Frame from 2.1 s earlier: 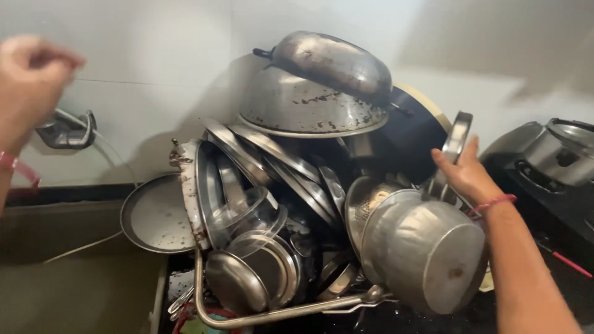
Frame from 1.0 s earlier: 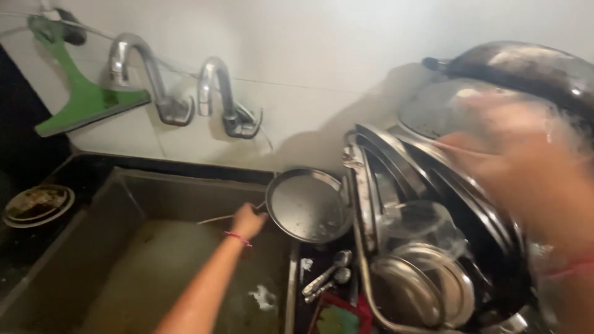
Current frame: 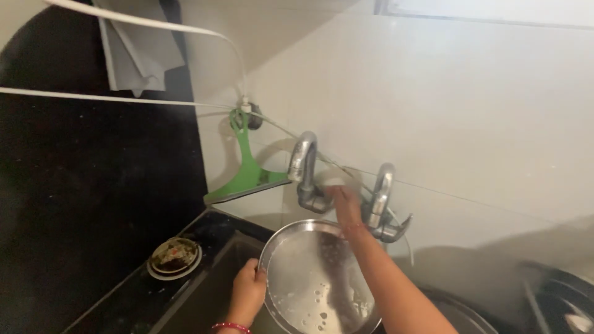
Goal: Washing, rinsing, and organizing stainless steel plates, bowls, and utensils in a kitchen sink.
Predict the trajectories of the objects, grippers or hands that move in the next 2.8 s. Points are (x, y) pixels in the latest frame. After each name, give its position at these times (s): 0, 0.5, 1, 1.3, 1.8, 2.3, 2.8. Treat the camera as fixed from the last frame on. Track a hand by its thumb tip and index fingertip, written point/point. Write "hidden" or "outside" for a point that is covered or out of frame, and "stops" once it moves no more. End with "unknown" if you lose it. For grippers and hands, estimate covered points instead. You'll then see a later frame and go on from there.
round steel plate: (317, 278) (312, 279) (285, 305) (244, 277) (271, 282) (253, 289) (260, 277)
chrome tap lever: (322, 201) (301, 218) stops
left hand: (266, 270)/(267, 271) (271, 271)/(273, 264) (268, 249)/(271, 245) (227, 240)/(230, 231) (225, 259)/(231, 253) (228, 286)/(251, 276) (232, 250)/(253, 252)
right hand: (336, 191)/(331, 188) (272, 247)/(265, 247) (292, 249)/(294, 246) (283, 265)/(297, 247) outside/(229, 306) (282, 236)/(283, 229) (298, 282)/(310, 255)

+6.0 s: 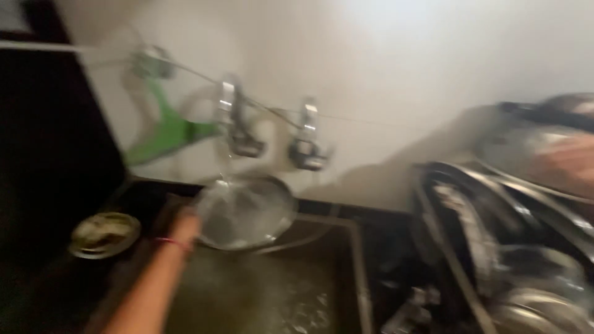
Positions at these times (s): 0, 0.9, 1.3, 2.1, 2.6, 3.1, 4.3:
round steel plate: (245, 213) (184, 237) (210, 236) (213, 232) (210, 235) (183, 239) (247, 255)
left hand: (195, 213)/(198, 213) (196, 202)/(209, 187) (179, 221)/(182, 214) (176, 237)/(207, 228) (173, 223)/(201, 223) (147, 220)/(174, 224) (227, 278)/(226, 279)
right hand: (526, 170)/(488, 156) (227, 207)/(225, 201) (219, 231)/(242, 207) (213, 191)/(223, 180) (222, 254)/(231, 224) (223, 270)/(227, 242) (274, 271)/(273, 272)

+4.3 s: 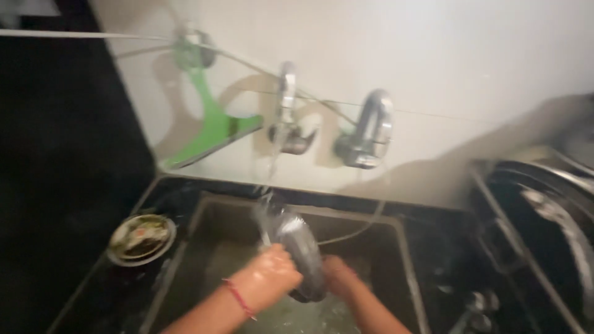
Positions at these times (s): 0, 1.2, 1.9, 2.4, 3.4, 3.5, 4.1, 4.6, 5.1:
round steel plate: (297, 252) (496, 170) outside outside outside outside hidden hidden hidden
right hand: (315, 266)/(313, 268) outside/(570, 208) outside outside outside outside outside (425, 316)/(415, 304) outside

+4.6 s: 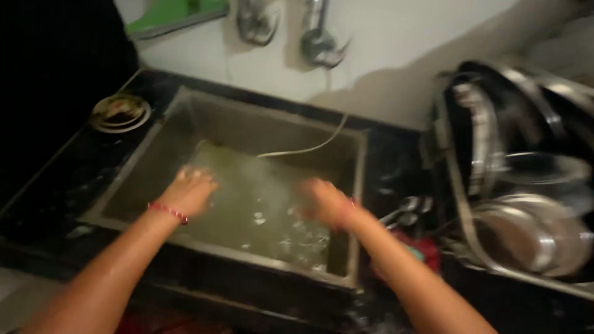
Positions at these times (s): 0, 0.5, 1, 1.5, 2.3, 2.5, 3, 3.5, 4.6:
left hand: (209, 203)/(216, 186) (135, 214)/(140, 199) (70, 199)/(74, 188) (66, 184)/(72, 173) (153, 197)/(169, 180) (163, 194)/(175, 184) (181, 200)/(192, 195) (172, 200)/(180, 195) (173, 203)/(178, 203)
right hand: (302, 205)/(300, 198) (335, 318)/(323, 298) (137, 236)/(128, 224) (48, 238)/(42, 224) (257, 220)/(260, 215) (265, 221)/(268, 217) (266, 221)/(265, 214) (261, 216)/(266, 213) (271, 232)/(267, 228)

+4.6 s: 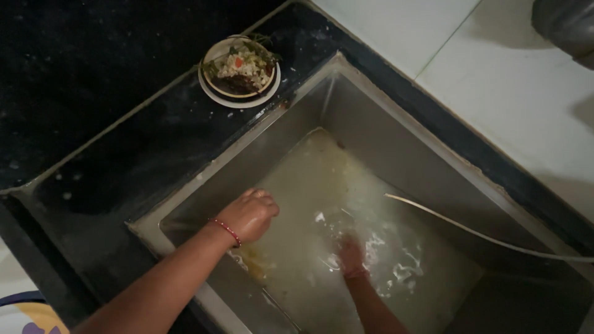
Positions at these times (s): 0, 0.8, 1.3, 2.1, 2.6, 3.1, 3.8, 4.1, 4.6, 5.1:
clump of yellow food scraps: hidden hidden (347, 145) (247, 71) stops
left hand: (266, 217)/(272, 218) (262, 218)/(269, 218) (277, 186)/(286, 168) (286, 216)/(297, 207) (293, 229)/(309, 222) (291, 226)/(308, 220) (293, 225)/(309, 218) (292, 227)/(309, 219) (292, 225)/(306, 220) (292, 227)/(305, 222)
right hand: (347, 252)/(343, 243) (353, 245)/(351, 238) (343, 140)/(347, 148) (339, 214)/(344, 214) (347, 246)/(347, 244) (342, 249)/(347, 242) (340, 237)/(346, 231) (343, 242)/(341, 232) (339, 249)/(345, 235) (342, 238)/(344, 227)

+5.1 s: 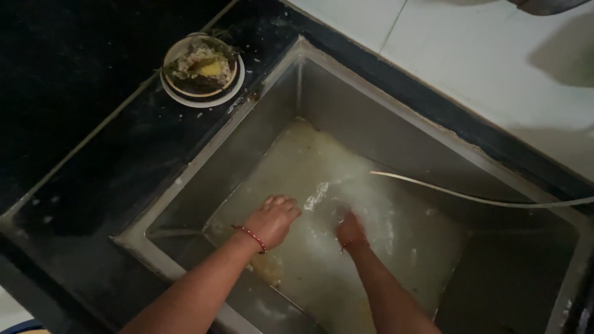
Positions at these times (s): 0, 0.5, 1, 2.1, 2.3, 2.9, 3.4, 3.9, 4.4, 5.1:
right hand: (337, 224)/(337, 213) (340, 232)/(337, 219) (339, 223)/(342, 219) (342, 233)/(338, 221) (343, 237)/(343, 229) (345, 234)/(343, 220) (341, 214)/(343, 214) (341, 170)/(346, 178) (237, 75)/(220, 53) (342, 230)/(342, 227)

